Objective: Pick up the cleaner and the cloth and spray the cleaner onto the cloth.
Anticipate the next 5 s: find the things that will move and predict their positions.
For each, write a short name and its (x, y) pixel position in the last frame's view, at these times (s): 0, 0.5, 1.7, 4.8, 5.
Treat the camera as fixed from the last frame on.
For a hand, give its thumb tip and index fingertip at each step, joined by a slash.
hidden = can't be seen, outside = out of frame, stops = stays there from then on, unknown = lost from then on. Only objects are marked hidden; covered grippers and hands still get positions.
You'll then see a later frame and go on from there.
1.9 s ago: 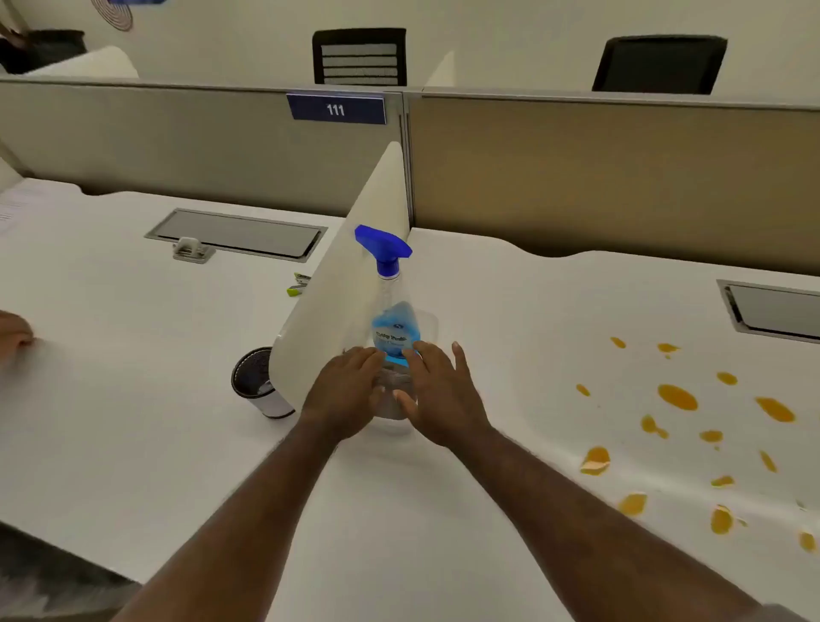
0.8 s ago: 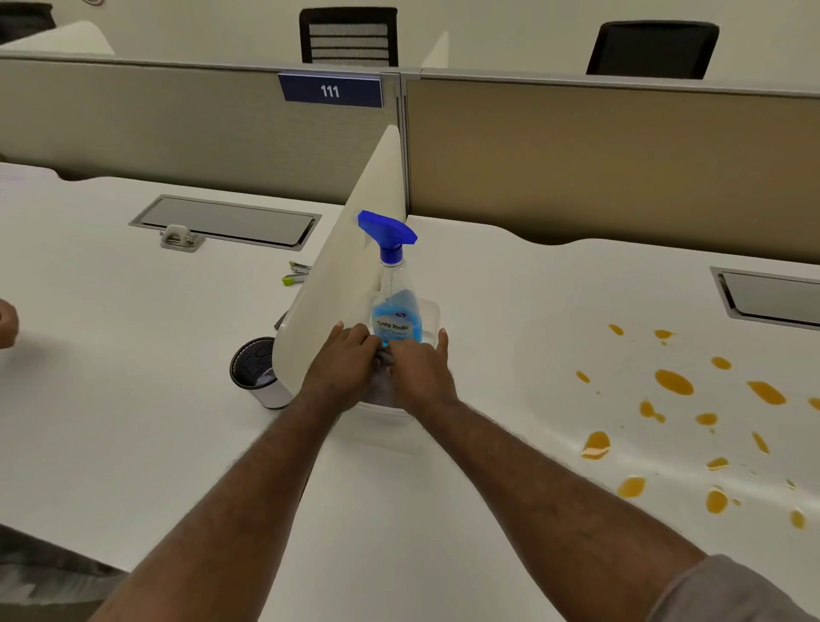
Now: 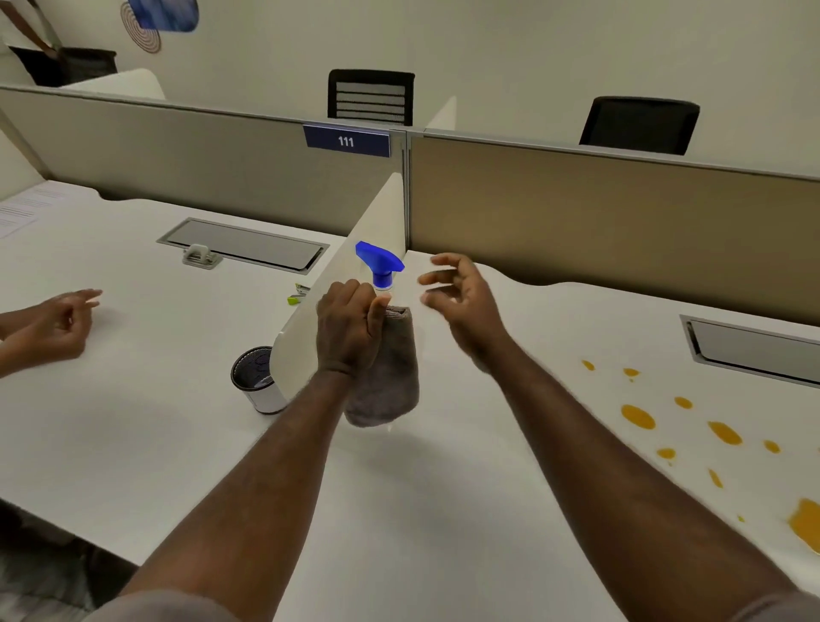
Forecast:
spray bottle of blue cleaner: (384, 290) (385, 303) outside (801, 400) (719, 383)
grey cloth: (387, 367) (373, 367) (648, 288) hidden (599, 304)
left hand: (378, 285)/(368, 313) (364, 290)/(354, 313) (547, 114)/(590, 178) unknown
right hand: (418, 290)/(431, 264) (373, 296)/(396, 274) (779, 161)/(795, 136) (737, 273)/(749, 286) (673, 289)/(688, 298)

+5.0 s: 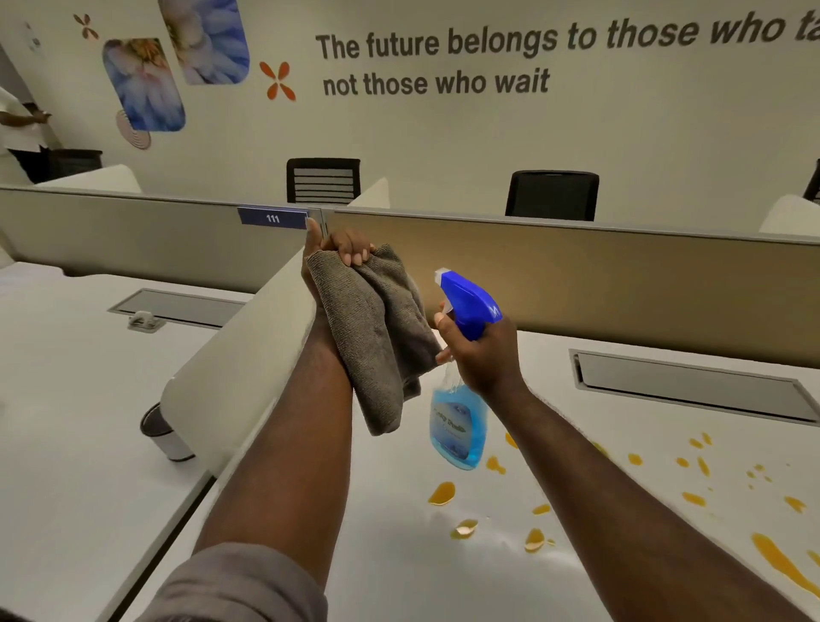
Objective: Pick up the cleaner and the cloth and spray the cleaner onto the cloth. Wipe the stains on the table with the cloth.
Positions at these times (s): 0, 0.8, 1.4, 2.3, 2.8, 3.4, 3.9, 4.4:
spray bottle of blue cleaner: (459, 385) (349, 395) (338, 386) (343, 375) stops
grey cloth: (373, 331) (238, 419) (231, 424) (272, 433) (436, 470) (544, 508) (515, 525) (504, 513)
left hand: (310, 225)/(352, 263) (201, 321)/(225, 356) (205, 326)/(226, 358) (247, 327)/(268, 372) (406, 367)/(433, 390) (449, 547)/(422, 475) (443, 563)/(413, 482) (415, 567)/(388, 484)
right hand: (440, 318)/(445, 324) (328, 347)/(336, 345) (320, 339)/(328, 333) (367, 366)/(379, 355) (475, 428)/(449, 432) (529, 486)/(533, 493) (469, 542)/(490, 492) (465, 513)/(485, 479)

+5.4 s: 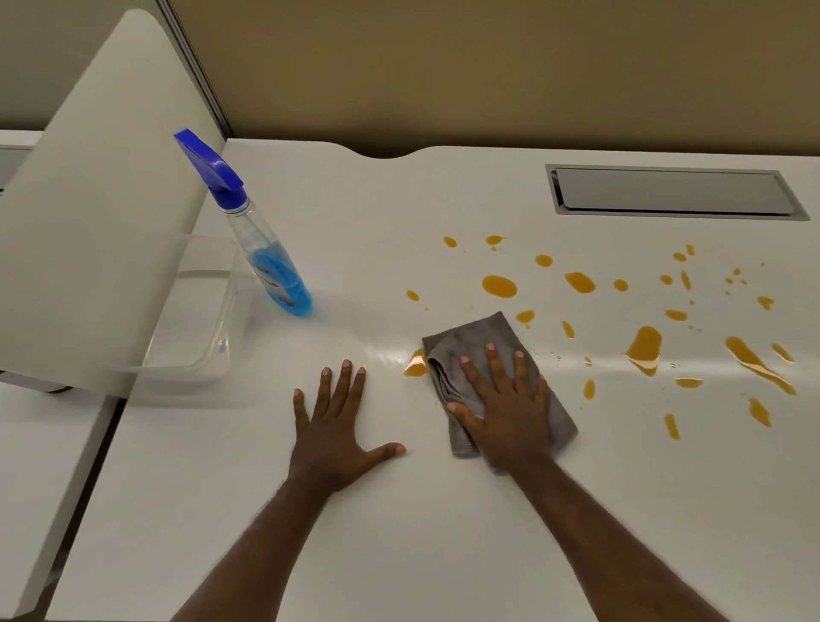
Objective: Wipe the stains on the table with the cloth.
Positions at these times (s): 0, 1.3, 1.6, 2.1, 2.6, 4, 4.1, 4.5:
grey cloth: (497, 387) (433, 378) (492, 373) (501, 384) (557, 392) (641, 437) (666, 421) (596, 419)
left hand: (401, 443)/(356, 366) (403, 448)/(351, 366) (403, 449)/(351, 365) (407, 448)/(355, 365) (527, 489)/(478, 405) (547, 480)/(485, 406) stops
right hand: (458, 398)/(476, 354) (400, 402)/(402, 358) (451, 378)/(462, 341) (464, 389)/(477, 352) (523, 411)/(526, 371) (615, 450)/(616, 408) (628, 424)/(639, 387) (567, 441)/(567, 400)

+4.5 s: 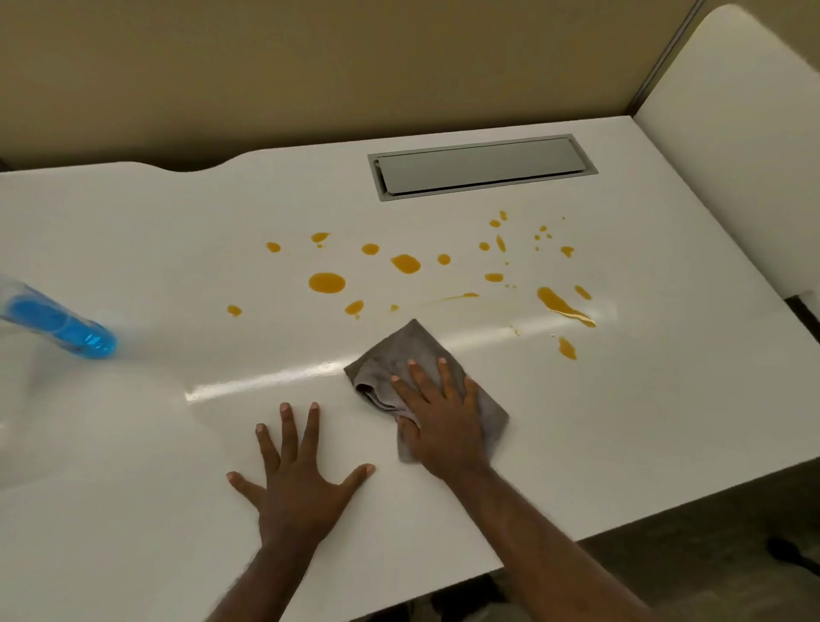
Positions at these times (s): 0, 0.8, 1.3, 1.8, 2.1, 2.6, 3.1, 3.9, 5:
grey cloth: (427, 391) (574, 330) (599, 319) (606, 299) (559, 297) (546, 282) (539, 248) (534, 268) (472, 293)
left hand: (369, 460)/(307, 404) (495, 426)/(444, 369) (498, 423)/(447, 368) (499, 420)/(446, 365) (488, 392)/(440, 343) (487, 390)/(439, 343) (484, 390)/(436, 344) (486, 390)/(436, 342) (313, 414)/(247, 369)
right hand: (403, 419)/(399, 379) (547, 340)/(548, 303) (568, 326)/(572, 292) (578, 305)/(584, 275) (537, 313)/(536, 286) (528, 302)/(521, 272) (524, 266)/(518, 241) (518, 276)/(509, 252) (450, 306)/(448, 276)

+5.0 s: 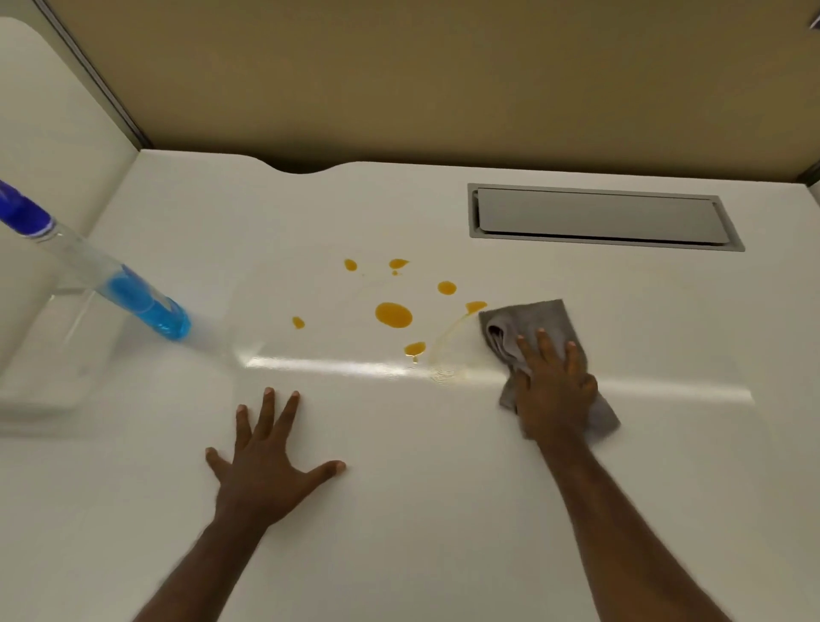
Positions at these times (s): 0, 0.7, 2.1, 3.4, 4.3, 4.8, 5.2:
grey cloth: (547, 367) (451, 338) (395, 270) (387, 303) (377, 374) (304, 422) (410, 393)
left hand: (341, 462)/(291, 390) (307, 448)/(274, 372) (309, 447)/(272, 371) (265, 471)/(214, 404) (243, 495)/(192, 422) (248, 512)/(193, 437) (310, 529)/(250, 444)
right hand: (518, 374)/(524, 339) (411, 349)/(421, 317) (363, 279)/(366, 256) (336, 314)/(360, 275) (348, 386)/(339, 354) (273, 447)/(254, 417) (382, 406)/(376, 370)

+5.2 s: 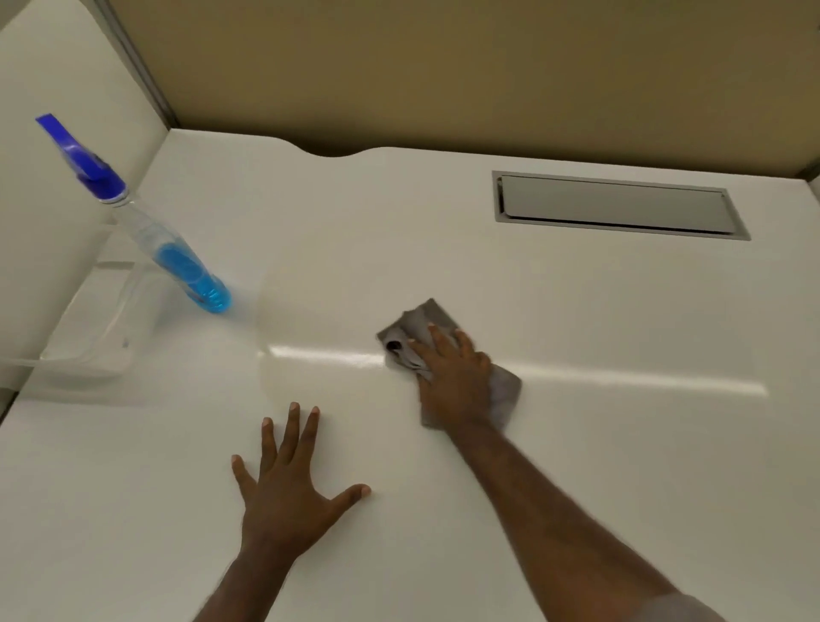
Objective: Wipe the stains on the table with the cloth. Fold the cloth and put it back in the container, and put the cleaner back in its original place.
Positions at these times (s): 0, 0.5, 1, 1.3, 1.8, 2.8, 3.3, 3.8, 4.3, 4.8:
grey cloth: (447, 364) (599, 423) (747, 416) (782, 377) (648, 383) (489, 365) (436, 377) (280, 428) (98, 372) (34, 305)
left hand: (366, 482)/(305, 406) (528, 494)/(469, 410) (571, 480)/(517, 398) (574, 445)/(529, 371) (598, 347)/(594, 316) (435, 372)/(416, 330) (435, 430)/(415, 354) (323, 462)/(286, 407) (147, 473)/(95, 421) (90, 426)/(2, 363)
right hand: (421, 376)/(414, 342) (581, 437)/(566, 398) (727, 410)/(736, 374) (780, 349)/(768, 332) (700, 330)/(606, 331) (530, 356)/(559, 306) (439, 343)/(463, 235) (288, 430)/(281, 409) (90, 358)/(112, 327) (26, 292)/(65, 264)

